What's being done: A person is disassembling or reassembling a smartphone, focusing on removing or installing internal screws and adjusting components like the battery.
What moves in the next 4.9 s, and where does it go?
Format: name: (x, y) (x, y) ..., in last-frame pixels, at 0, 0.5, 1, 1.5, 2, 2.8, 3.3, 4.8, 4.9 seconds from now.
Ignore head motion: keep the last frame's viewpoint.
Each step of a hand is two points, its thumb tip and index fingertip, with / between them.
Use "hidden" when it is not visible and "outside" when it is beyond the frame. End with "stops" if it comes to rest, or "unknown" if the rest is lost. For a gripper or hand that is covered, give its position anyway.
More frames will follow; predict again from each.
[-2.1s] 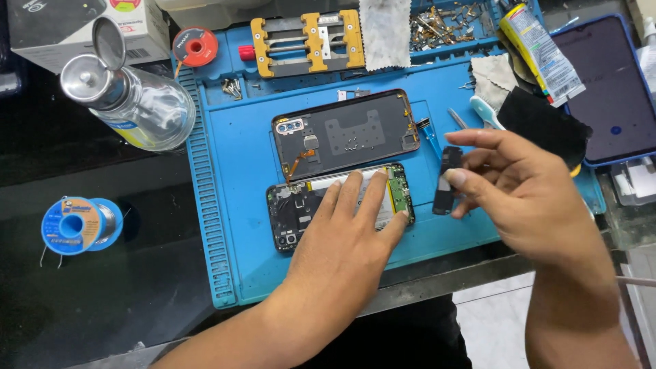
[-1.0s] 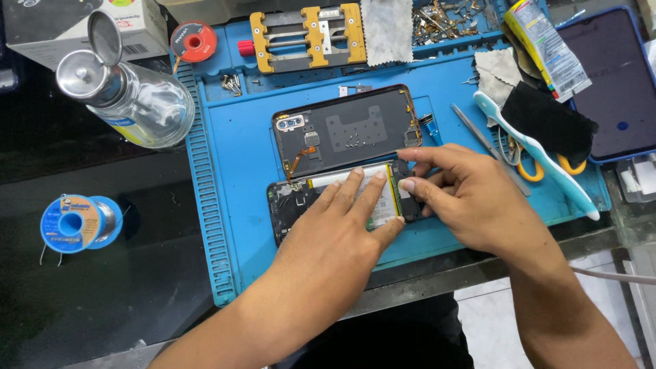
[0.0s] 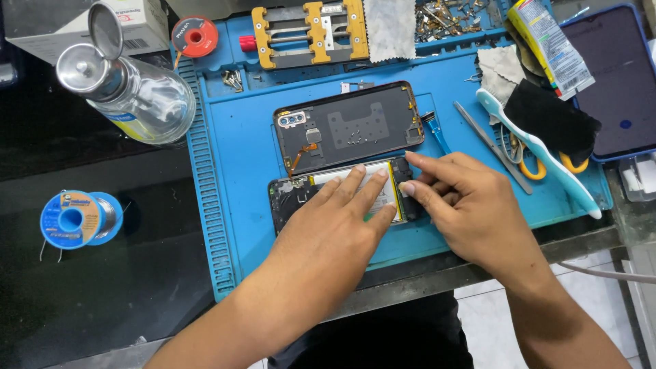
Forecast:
blue precision screwdriver: (441, 141) (441, 141) (441, 141) (441, 141) (441, 141) (433, 71) (420, 88) (461, 121) (461, 120)
left hand: (358, 238)/(390, 202) (370, 230)/(389, 205) (388, 232)/(406, 201) (377, 244)/(405, 196) (394, 254)/(404, 193) (400, 256)/(407, 192) (397, 250)/(406, 193) (400, 255)/(407, 192) (404, 258)/(406, 191)
right hand: (408, 187)/(404, 156) (415, 195)/(410, 160) (423, 204)/(407, 172) (482, 164)/(483, 138) (507, 152)/(513, 136) (407, 103)/(480, 11) (395, 120)/(460, 36) (426, 139)/(497, 81) (425, 139)/(498, 81)

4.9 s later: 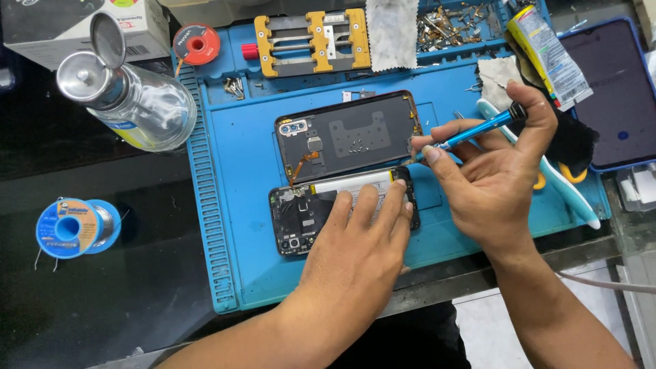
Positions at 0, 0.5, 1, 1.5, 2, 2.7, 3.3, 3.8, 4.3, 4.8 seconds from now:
blue precision screwdriver: (466, 134) (473, 136) (466, 139) (423, 144) (422, 139) stops
left hand: (404, 266)/(407, 200) (404, 273)/(407, 209) (404, 271)/(406, 208) (402, 269)/(401, 211) (401, 266)/(404, 206) (400, 267)/(402, 208) (401, 266)/(404, 208) (406, 261)/(405, 215) (406, 265)/(406, 207) (407, 261)/(407, 202)
right hand: (427, 148)/(501, 93) (432, 147)/(507, 95) (423, 153)/(492, 105) (397, 164)/(431, 112) (403, 162)/(432, 105) (395, 163)/(433, 104) (407, 158)/(430, 98) (406, 153)/(433, 94) (402, 159)/(428, 111) (398, 161)/(435, 110)

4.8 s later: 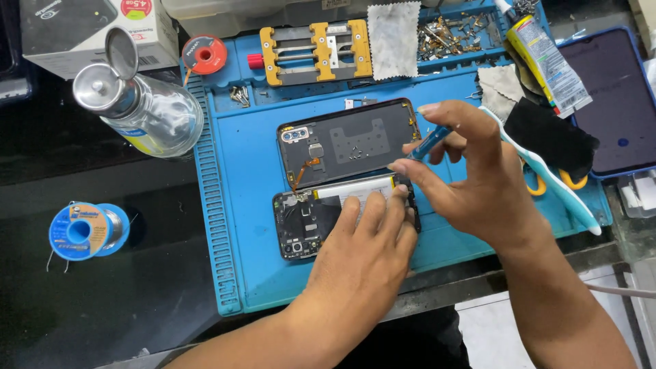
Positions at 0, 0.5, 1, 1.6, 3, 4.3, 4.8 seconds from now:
blue precision screwdriver: (425, 146) (423, 152) (460, 127) (408, 107) (478, 156) (473, 157) (484, 150)
left hand: (408, 265)/(409, 207) (406, 261)/(406, 211) (414, 278)/(405, 213) (415, 276)/(401, 219) (395, 186)/(387, 189) (394, 183)/(379, 188) (390, 213)/(401, 220)
right hand: (399, 168)/(434, 119) (397, 170)/(428, 128) (425, 137)/(490, 85) (375, 125)/(431, 60) (440, 169)/(526, 114) (436, 169)/(521, 119) (445, 154)/(538, 106)

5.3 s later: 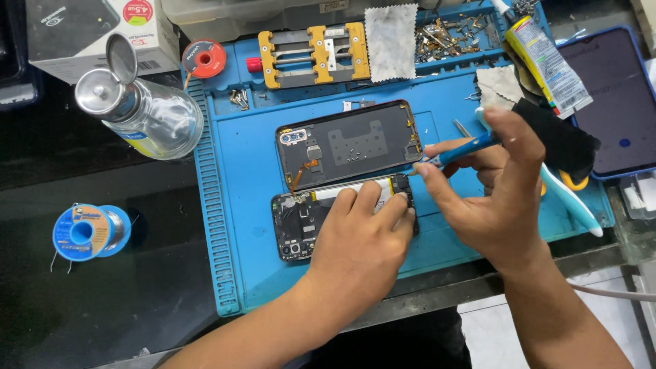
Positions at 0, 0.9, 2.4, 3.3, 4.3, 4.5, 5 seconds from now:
blue precision screwdriver: (455, 153) (432, 148) (435, 149) (432, 148) (383, 114) (423, 113) (474, 157)
left hand: (393, 224)/(397, 220) (392, 252)/(393, 240) (391, 256)/(389, 258) (392, 253)/(390, 251) (389, 256)/(387, 264) (391, 252)/(387, 253) (379, 248)/(405, 224)
right hand: (423, 166)/(487, 119) (414, 168)/(434, 119) (407, 174)/(453, 119) (412, 168)/(436, 121) (359, 139)/(398, 66) (394, 133)/(453, 52) (447, 169)/(513, 114)

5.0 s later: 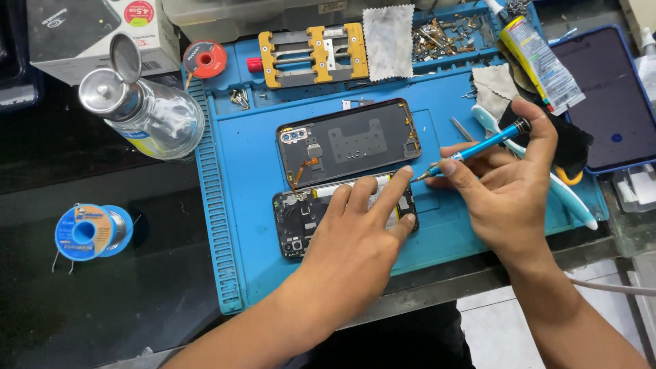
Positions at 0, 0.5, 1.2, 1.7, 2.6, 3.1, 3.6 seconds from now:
blue precision screwdriver: (473, 151) (471, 150) (443, 164) (432, 162) stops
left hand: (380, 243)/(406, 218) (382, 242)/(409, 216) (384, 240)/(413, 213) (386, 238)/(413, 214) (396, 251)/(402, 223) stops
right hand: (446, 163)/(509, 109) (439, 166)/(500, 108) (418, 182)/(460, 133) (416, 186)/(439, 130) (412, 179)/(444, 131) (414, 181)/(437, 133) (414, 182)/(446, 129)

